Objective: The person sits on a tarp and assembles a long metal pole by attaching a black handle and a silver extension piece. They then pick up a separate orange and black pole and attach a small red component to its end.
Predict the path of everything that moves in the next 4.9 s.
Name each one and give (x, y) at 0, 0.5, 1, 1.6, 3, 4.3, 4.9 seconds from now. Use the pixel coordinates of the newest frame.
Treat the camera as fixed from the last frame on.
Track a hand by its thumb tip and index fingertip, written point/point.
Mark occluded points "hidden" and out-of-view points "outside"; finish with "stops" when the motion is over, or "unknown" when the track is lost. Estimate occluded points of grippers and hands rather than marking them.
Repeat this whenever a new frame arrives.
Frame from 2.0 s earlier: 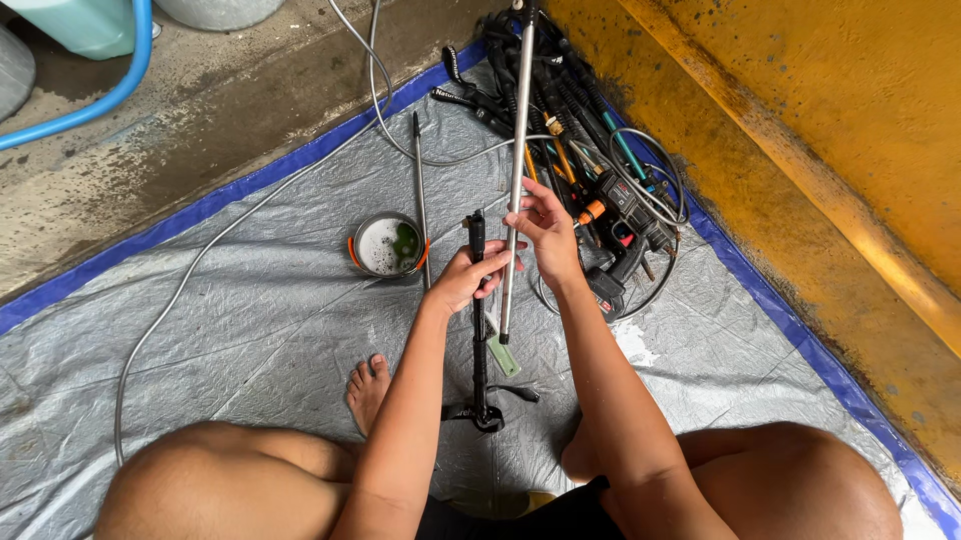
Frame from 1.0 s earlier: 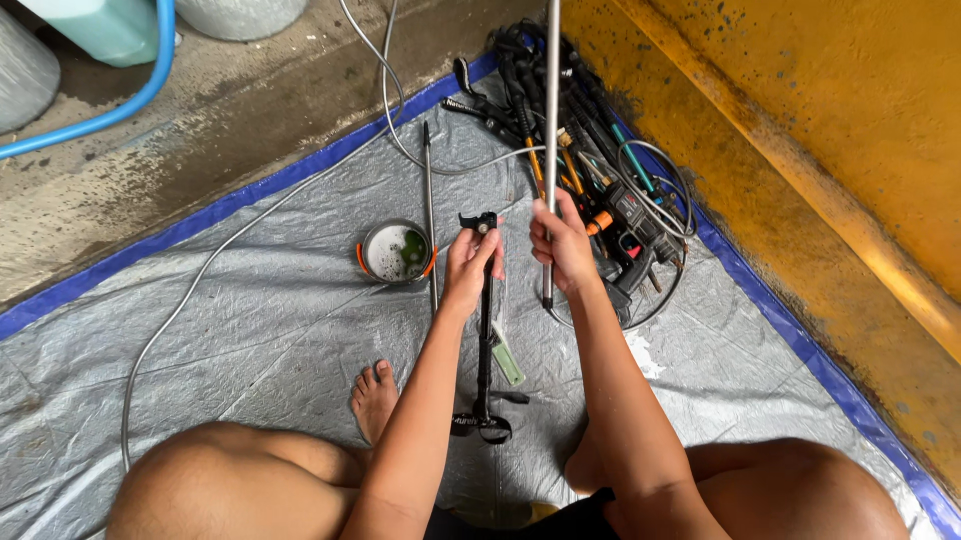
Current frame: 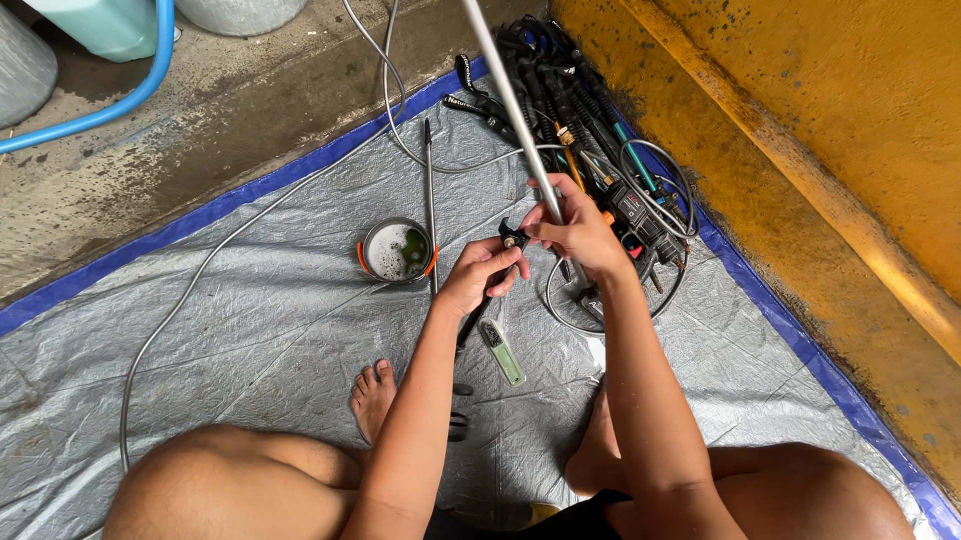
black trekking pole handle section with wrist strap: (468, 326) (475, 321) (469, 322) (465, 326) (429, 323) (338, 275) (337, 266)
silver pole section with black clamp: (521, 127) (477, 169) (513, 127) (518, 206) (491, 230) stops
black cordless pressure washer gun: (638, 233) (638, 233) (638, 233) (638, 233) (641, 221) (562, 212) (582, 244)
left hand: (521, 247)/(524, 254) (540, 259)/(535, 270) (531, 250)/(527, 260) (502, 240)/(507, 240) (535, 254)/(532, 254) (432, 204)/(428, 220) (430, 191)/(433, 193)
right hand: (526, 233)/(530, 185) (545, 248)/(533, 213) (537, 227)/(544, 202) (522, 253)/(515, 250) (601, 268)/(616, 265) (557, 260)/(568, 248) (627, 310)/(600, 267)

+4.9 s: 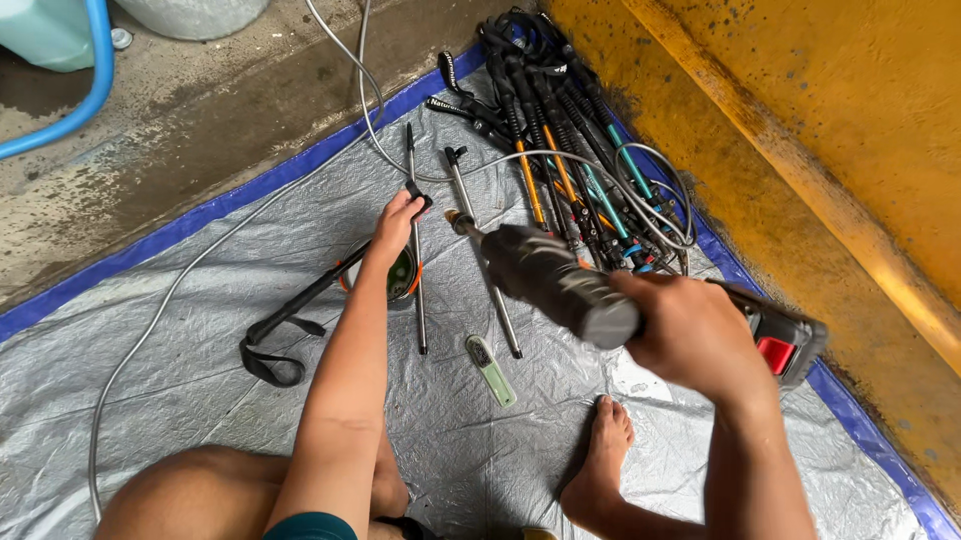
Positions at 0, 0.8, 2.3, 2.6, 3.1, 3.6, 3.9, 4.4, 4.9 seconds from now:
black trekking pole handle section with wrist strap: (324, 282) (327, 245) (320, 250) (327, 241) (522, 259) (516, 289) (500, 294) (477, 300) (476, 305)
black cordless pressure washer gun: (593, 300) (540, 305) (579, 306) (586, 231) (614, 257) (618, 246) stops
left hand: (421, 199)/(425, 201) (431, 202)/(433, 214) (436, 213)/(438, 221) (436, 188)/(436, 190) (542, 214)/(550, 233) (542, 246)/(568, 260) (514, 198)/(550, 211) (453, 190)/(478, 193) (450, 197)/(462, 181)
right hand: (636, 342)/(606, 293) (578, 312)/(560, 301) (623, 324)/(595, 294) (569, 263)/(587, 245) (592, 254)/(595, 266) (601, 249)/(601, 258) (604, 250)/(599, 255) (593, 242)/(600, 268) (526, 238)/(536, 230)

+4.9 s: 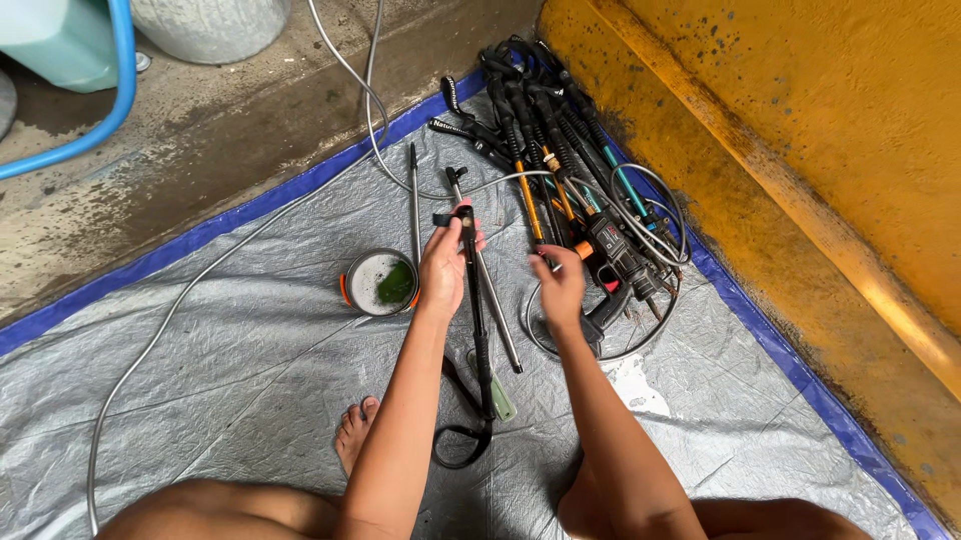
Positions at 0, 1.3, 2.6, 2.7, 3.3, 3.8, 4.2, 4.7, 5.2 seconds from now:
black trekking pole handle section with wrist strap: (479, 322) (479, 345) (470, 395) (466, 398) (463, 397) (465, 401) (467, 388) stops
silver pole section with black clamp: (485, 274) (485, 274) (479, 133) (484, 135) (477, 136) (449, 137) (437, 138) (465, 137) (487, 174)
left hand: (455, 218)/(467, 203) (468, 233)/(480, 231) (480, 280)/(494, 273) (483, 281)/(499, 276) (487, 283)/(506, 278) (471, 267)/(487, 297) (478, 266)/(491, 266) stops
right hand: (527, 257)/(537, 249) (512, 234)/(513, 215) (485, 192)/(491, 218) (488, 192)/(496, 217) (480, 206)/(494, 240) (461, 238)/(450, 251) (470, 236)/(463, 232) (465, 228)/(462, 223) (466, 230)/(458, 216)

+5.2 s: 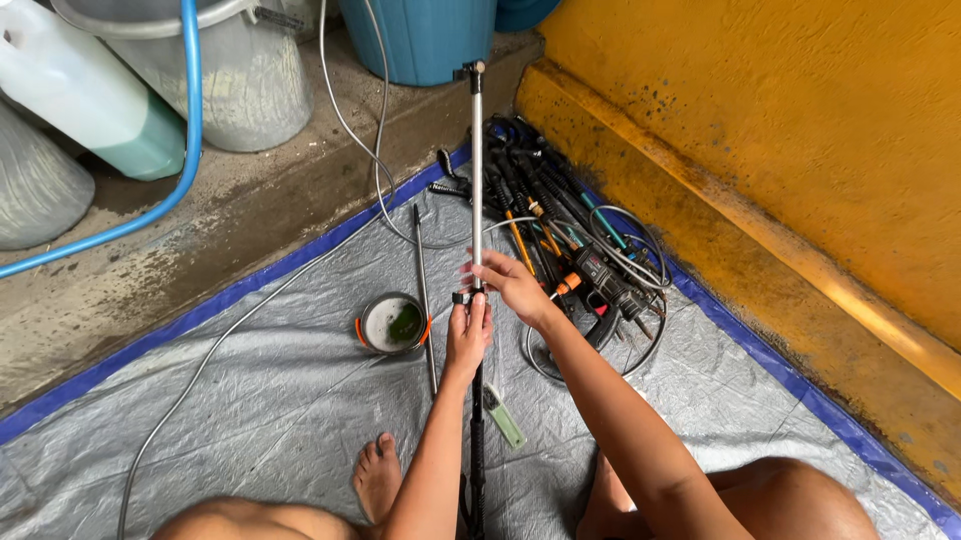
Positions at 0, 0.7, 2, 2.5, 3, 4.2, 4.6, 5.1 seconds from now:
silver pole section with black clamp: (478, 187) (476, 186) (475, 205) (478, 219) (491, 220) (489, 233) stops
right hand: (467, 266)/(460, 256) (469, 272)/(473, 264) (465, 270)/(479, 278) (471, 274)/(477, 288) (480, 261)/(489, 275) (479, 274)/(485, 281) (481, 275)/(494, 282) (482, 269)/(488, 269)

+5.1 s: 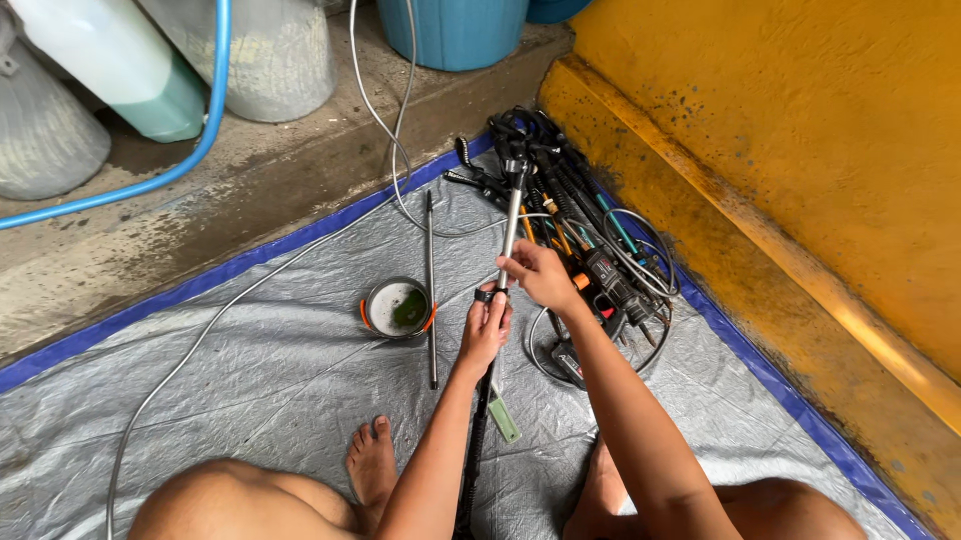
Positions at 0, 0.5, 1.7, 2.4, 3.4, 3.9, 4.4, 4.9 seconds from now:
silver pole section with black clamp: (510, 228) (509, 235) (506, 248) (506, 247) (505, 255) (491, 252) stops
right hand: (497, 261)/(503, 262) (496, 273)/(505, 270) (496, 265)/(501, 268) (496, 262)/(499, 265) (497, 269)/(501, 275) (496, 284)/(497, 276) (496, 293)/(496, 294) (498, 291)/(497, 292)

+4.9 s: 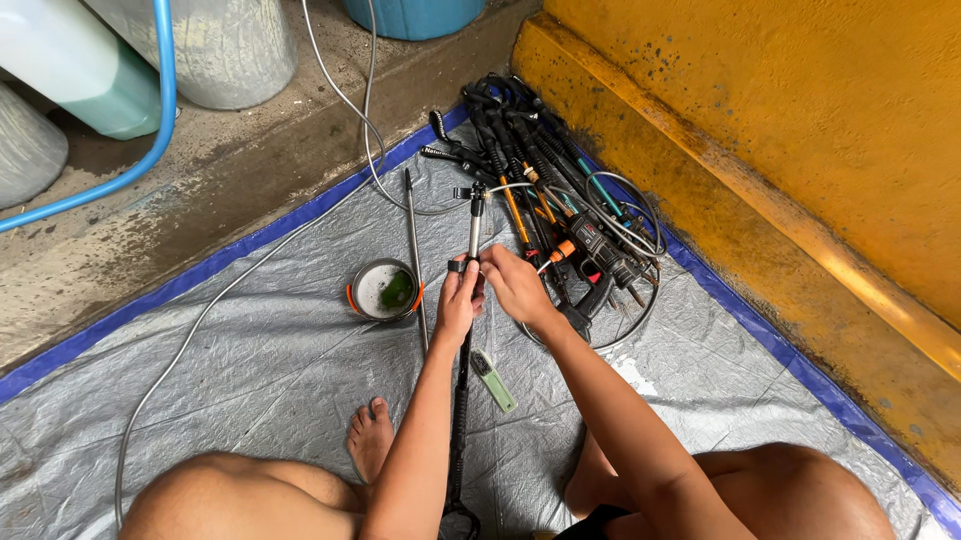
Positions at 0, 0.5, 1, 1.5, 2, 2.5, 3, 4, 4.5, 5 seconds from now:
black trekking pole handle section with wrist strap: (461, 387) (465, 389) (462, 391) (468, 386) (467, 389) (472, 383) stops
left hand: (472, 262)/(482, 261) (474, 267)/(484, 275) (470, 265)/(479, 265) (467, 265)/(481, 283) (469, 266)/(482, 282) (483, 267)/(491, 285) (481, 274)/(490, 284) (477, 271)/(488, 282) (483, 268)/(490, 277) (491, 268)/(500, 280)

